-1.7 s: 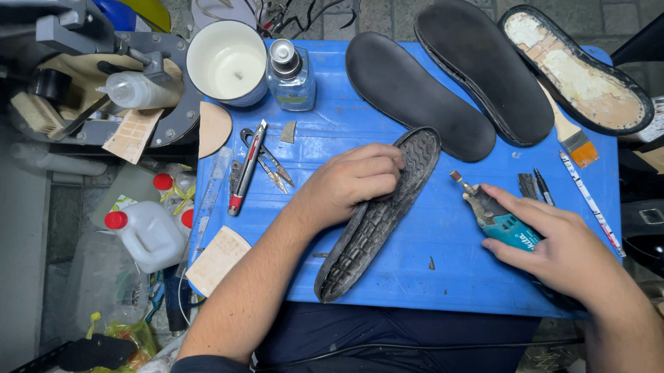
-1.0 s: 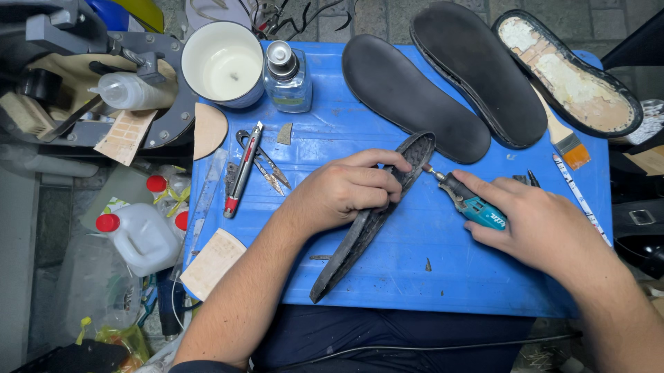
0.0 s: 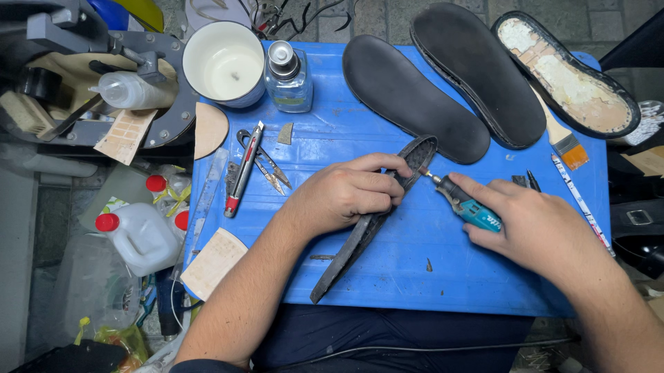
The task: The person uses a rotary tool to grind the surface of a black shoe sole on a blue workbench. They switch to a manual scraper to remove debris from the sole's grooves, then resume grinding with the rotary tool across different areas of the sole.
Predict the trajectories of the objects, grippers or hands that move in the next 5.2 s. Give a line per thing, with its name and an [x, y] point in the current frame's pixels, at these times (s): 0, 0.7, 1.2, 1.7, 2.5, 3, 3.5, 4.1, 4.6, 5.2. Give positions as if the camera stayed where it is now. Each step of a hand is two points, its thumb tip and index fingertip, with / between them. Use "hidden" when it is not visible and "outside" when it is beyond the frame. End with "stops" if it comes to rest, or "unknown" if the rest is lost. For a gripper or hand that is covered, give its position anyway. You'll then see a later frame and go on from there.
black treaded shoe sole: [371, 220] [371, 220] [371, 222] [373, 221] [378, 210] [350, 225] [348, 228] stops
teal rotary tool: [485, 218] [481, 223] [481, 229] [485, 223] [497, 233] [493, 238] [454, 221] [447, 234] [446, 231] [439, 251]
left hand: [385, 210]/[382, 208] [383, 207]/[381, 205] [383, 204]/[379, 205] [384, 208]/[380, 206] [368, 192]/[377, 194] [368, 156]/[368, 132] [360, 160]/[365, 131] [362, 161]/[365, 133] [364, 157]/[363, 134] [362, 155]/[362, 132]
right hand: [464, 234]/[446, 171] [461, 239]/[445, 178] [461, 246]/[447, 187] [461, 241]/[445, 178] [469, 250]/[461, 189] [463, 258]/[454, 194] [444, 240]/[414, 183] [440, 251]/[404, 193] [437, 250]/[407, 194] [430, 272]/[395, 213]

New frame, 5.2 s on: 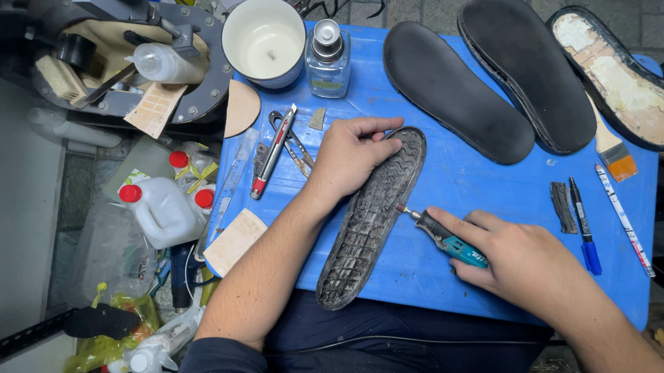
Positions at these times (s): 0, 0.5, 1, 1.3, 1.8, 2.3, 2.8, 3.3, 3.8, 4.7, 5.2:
black treaded shoe sole: [371, 217] [380, 204] [378, 201] [378, 203] [373, 211] stops
teal rotary tool: [469, 252] [505, 231] [497, 224] [508, 228] [501, 234] [485, 251] [488, 244] [482, 251] [482, 253] [479, 256] [486, 247]
left hand: [399, 146]/[400, 122] [389, 130]/[393, 113] [381, 134]/[403, 110] [427, 152]/[438, 118] [427, 141]/[424, 130] stops
right hand: [457, 272]/[425, 209] [474, 246]/[470, 181] [470, 238]/[460, 174] [478, 244]/[473, 177] [475, 249]/[461, 184] [464, 265]/[442, 204] [468, 262]/[446, 195] [461, 269]/[439, 204] [461, 268]/[437, 205] [459, 269]/[437, 208] [466, 265]/[443, 203]

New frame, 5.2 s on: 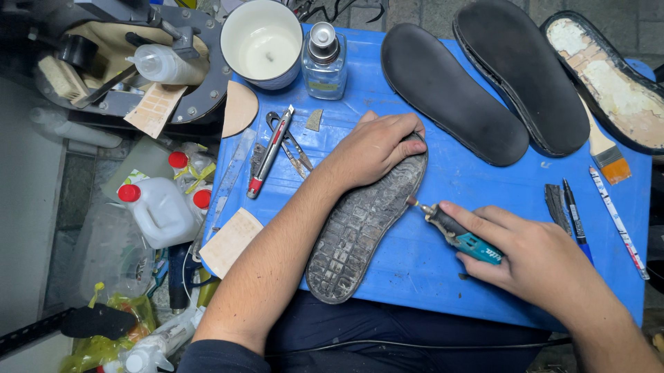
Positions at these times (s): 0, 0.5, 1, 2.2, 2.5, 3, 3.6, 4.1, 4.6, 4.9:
black treaded shoe sole: [366, 213] [365, 213] [367, 217] [398, 218] [398, 215] [393, 215] stops
teal rotary tool: [480, 248] [481, 242] [493, 240] [502, 230] [495, 232] [484, 226] [498, 244] [495, 245] stops
left hand: [423, 146]/[419, 136] [420, 141]/[417, 139] [420, 142]/[422, 123] [424, 209]/[417, 191] [432, 207]/[426, 188] [427, 199]/[421, 191] [447, 174]/[443, 162] [447, 171]/[442, 157] stops
right hand: [461, 265]/[439, 204] [459, 260]/[440, 197] [470, 257]/[470, 193] [513, 229]/[477, 188] [501, 233]/[471, 191] [484, 217]/[463, 181] [471, 261]/[471, 210] [464, 258]/[459, 205] stops

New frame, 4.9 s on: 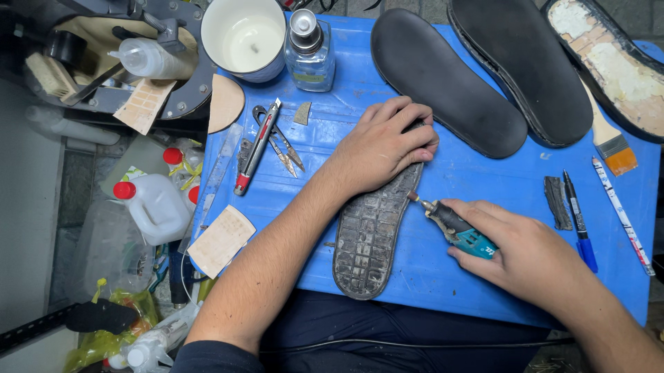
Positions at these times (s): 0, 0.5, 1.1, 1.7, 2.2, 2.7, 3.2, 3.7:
teal rotary tool: [477, 243] [476, 244] [482, 239] [519, 215] [505, 220] stops
left hand: [433, 162]/[428, 148] [432, 163]/[428, 148] [433, 159]/[431, 145] [425, 210]/[410, 182] [416, 228]/[391, 190] [391, 216]/[407, 171] [392, 226]/[376, 215] [382, 199]/[373, 192]
right hand: [447, 254]/[440, 201] [445, 255]/[439, 201] [448, 253]/[443, 195] [521, 195]/[495, 161] [510, 197]/[480, 163] [515, 195]/[483, 161] stops

